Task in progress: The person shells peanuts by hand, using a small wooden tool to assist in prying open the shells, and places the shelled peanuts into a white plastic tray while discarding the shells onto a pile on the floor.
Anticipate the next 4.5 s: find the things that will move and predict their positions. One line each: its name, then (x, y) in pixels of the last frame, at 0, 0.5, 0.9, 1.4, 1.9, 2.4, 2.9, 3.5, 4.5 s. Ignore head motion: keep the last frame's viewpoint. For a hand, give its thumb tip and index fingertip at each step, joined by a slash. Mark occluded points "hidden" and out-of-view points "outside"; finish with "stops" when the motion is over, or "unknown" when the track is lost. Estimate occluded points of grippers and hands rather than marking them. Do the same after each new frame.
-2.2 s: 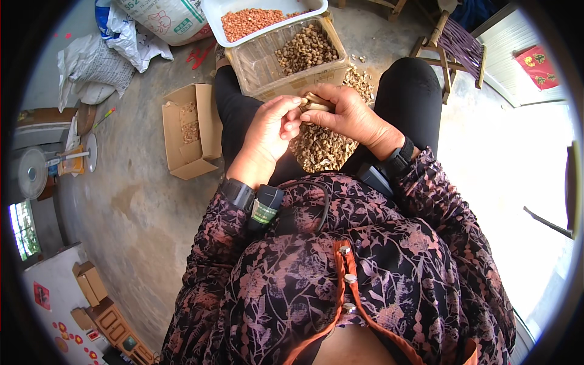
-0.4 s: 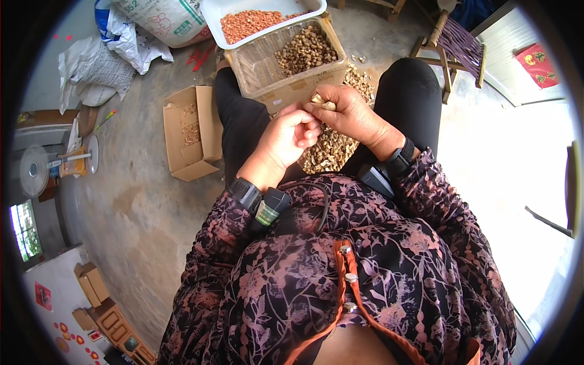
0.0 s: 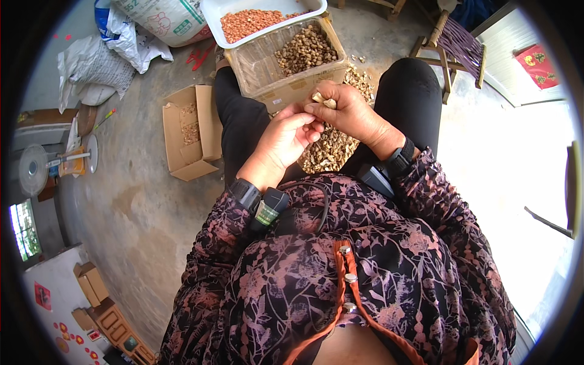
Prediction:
left hand: (308, 114)/(313, 107) (307, 112)/(315, 108) (313, 112)/(317, 107) (305, 111)/(312, 105) (293, 103)/(303, 101) (297, 110)/(305, 106) (293, 102)/(306, 104) (289, 109)/(302, 110) (276, 96)/(283, 100)
right hand: (310, 110)/(314, 107) (310, 107)/(313, 105) (310, 104)/(309, 103) (312, 98)/(312, 98) (314, 100)/(315, 97) (314, 102)/(315, 99) (314, 101)/(314, 97) (312, 97)/(313, 94) (307, 109)/(308, 107)

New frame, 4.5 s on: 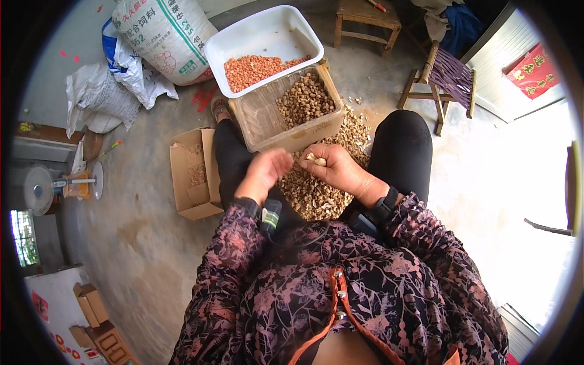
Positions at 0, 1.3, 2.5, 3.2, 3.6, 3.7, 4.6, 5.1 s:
wooden peanut shelling tongs with red and green binding: (317, 161) (342, 138) (347, 76) (342, 64) (355, 64) (348, 63) (331, 81) (314, 74)
handful of unshelled peanuts: hidden hidden hidden hidden (312, 88) (303, 90) (298, 87) (287, 93)
left hand: (278, 149)/(285, 152) (258, 115)/(264, 115) (298, 105)/(299, 104) (304, 89)/(301, 93) (312, 88)/(306, 87) (308, 90)/(304, 89) (293, 69)/(304, 73) (286, 76)/(294, 80)
right hand: (305, 167)/(307, 164) (330, 106)/(320, 124) (330, 51)/(325, 57) (346, 38)/(339, 41) (346, 36)/(340, 41) (344, 35)/(338, 40) (311, 58)/(308, 68) (296, 74)/(295, 72)

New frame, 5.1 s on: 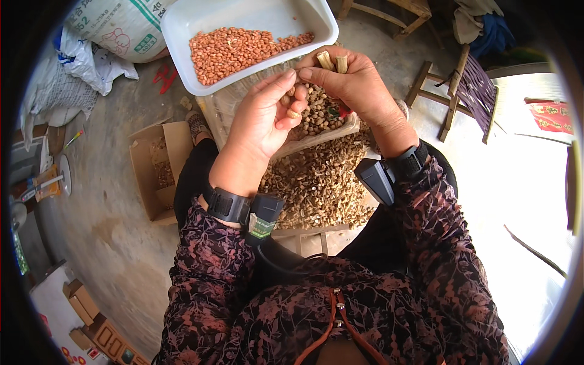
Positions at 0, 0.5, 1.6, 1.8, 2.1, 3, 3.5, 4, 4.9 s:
wooden peanut shelling tongs with red and green binding: (337, 78) (332, 96) hidden hidden hidden hidden (333, 77) (331, 78) (328, 85)
handful of unshelled peanuts: (287, 100) (275, 100) (281, 113) (281, 113) (280, 112) (290, 119) (288, 113) (288, 113) (288, 120)
single peanut pod: hidden (288, 66) (304, 74) (304, 75) (306, 78) (306, 84) (301, 80) (300, 84) hidden
left hand: (287, 72)/(299, 79) (276, 67)/(286, 70) (290, 83)/(296, 86) (292, 82)/(297, 83) (291, 82)/(295, 87) (298, 78)/(300, 86) (291, 73)/(301, 76) (292, 76)/(300, 80) (299, 78)/(302, 92)
right hand: (306, 72)/(303, 68) (314, 61)/(300, 63) (298, 85)/(288, 75) (295, 89)/(286, 79) (297, 89)/(290, 79) (299, 95)/(300, 88) (305, 86)/(304, 75) (302, 87)/(303, 78) (301, 93)/(304, 87)

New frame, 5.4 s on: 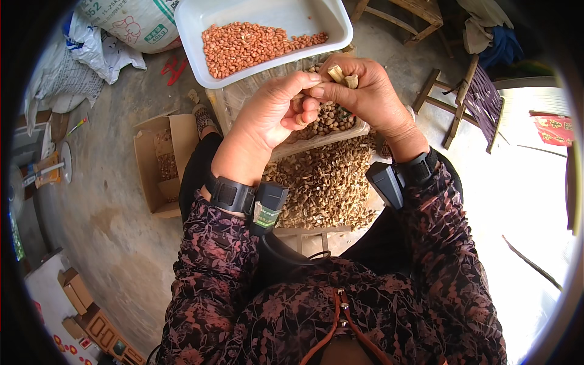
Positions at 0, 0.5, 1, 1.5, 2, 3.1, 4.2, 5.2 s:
wooden peanut shelling tongs with red and green binding: (343, 79) (348, 83) (343, 92) (352, 82) (352, 82) (352, 91) (348, 98) (350, 98)
handful of unshelled peanuts: (298, 106) (302, 108) (306, 114) (301, 108) (299, 110) (307, 113) stops
single peanut pod: hidden hidden hidden (316, 78) (315, 80) (324, 73) (324, 77) (329, 78)
left hand: (313, 73)/(316, 83) (312, 76)/(320, 91) (314, 90)/(319, 104) (308, 80)/(313, 89) (309, 82)/(313, 90) (317, 79)/(319, 90) (320, 85)/(325, 92) (320, 83)/(328, 85)
right hand: (315, 92)/(320, 86) (322, 91)/(322, 83) (321, 99)/(323, 94) (321, 84)/(322, 79) (324, 84)/(319, 79) (329, 66)/(327, 76) (328, 68)/(321, 77) (334, 68)/(322, 74)

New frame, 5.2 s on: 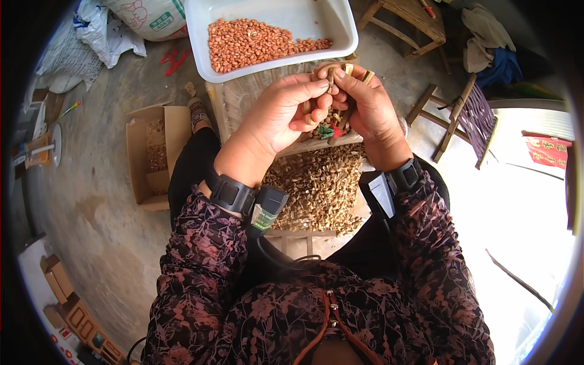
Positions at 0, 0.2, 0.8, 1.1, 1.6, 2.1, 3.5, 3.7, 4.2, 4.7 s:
wooden peanut shelling tongs with red and green binding: (349, 100) (347, 100) (335, 107) (333, 114) (331, 115) (333, 113) (343, 110) stops
handful of unshelled peanuts: (308, 114) (306, 112) (299, 114) hidden hidden hidden (291, 109) (290, 109) hidden hidden
single peanut pod: (330, 79) (329, 79) (320, 81) (315, 87) (313, 90) (314, 83) stops
left hand: (322, 83)/(329, 86) (322, 82)/(327, 83) (318, 85)/(315, 94) (314, 88)/(313, 95) (308, 93)/(307, 97) (312, 86)/(313, 90) (304, 84)/(313, 88) (304, 84)/(310, 90) (321, 81)/(317, 94) (314, 74)/(314, 91)
right hand: (336, 71)/(324, 75) (335, 73)/(323, 77) (327, 80)/(314, 76) (324, 83)/(311, 80) (319, 85)/(308, 83) (322, 76)/(311, 78) (327, 80)/(317, 73) (326, 83)/(317, 75) (323, 83)/(321, 81) (319, 84)/(319, 86)

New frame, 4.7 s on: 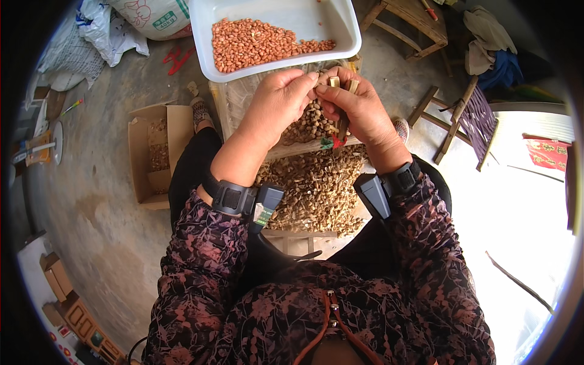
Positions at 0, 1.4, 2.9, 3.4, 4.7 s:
wooden peanut shelling tongs with red and green binding: (343, 109) (338, 117) (331, 117) (339, 84) (363, 185)
single peanut pod: (318, 82) (325, 82) (329, 93) (355, 156) hidden
left hand: (317, 75)/(316, 93) (318, 81)/(322, 82) (325, 94)/(327, 101) (350, 154)/(345, 160) (332, 220)/(339, 212)
right hand: (322, 86)/(321, 88) (330, 82)/(317, 78) (328, 78)/(317, 80) (338, 47)/(323, 49) (377, 140)/(358, 151)

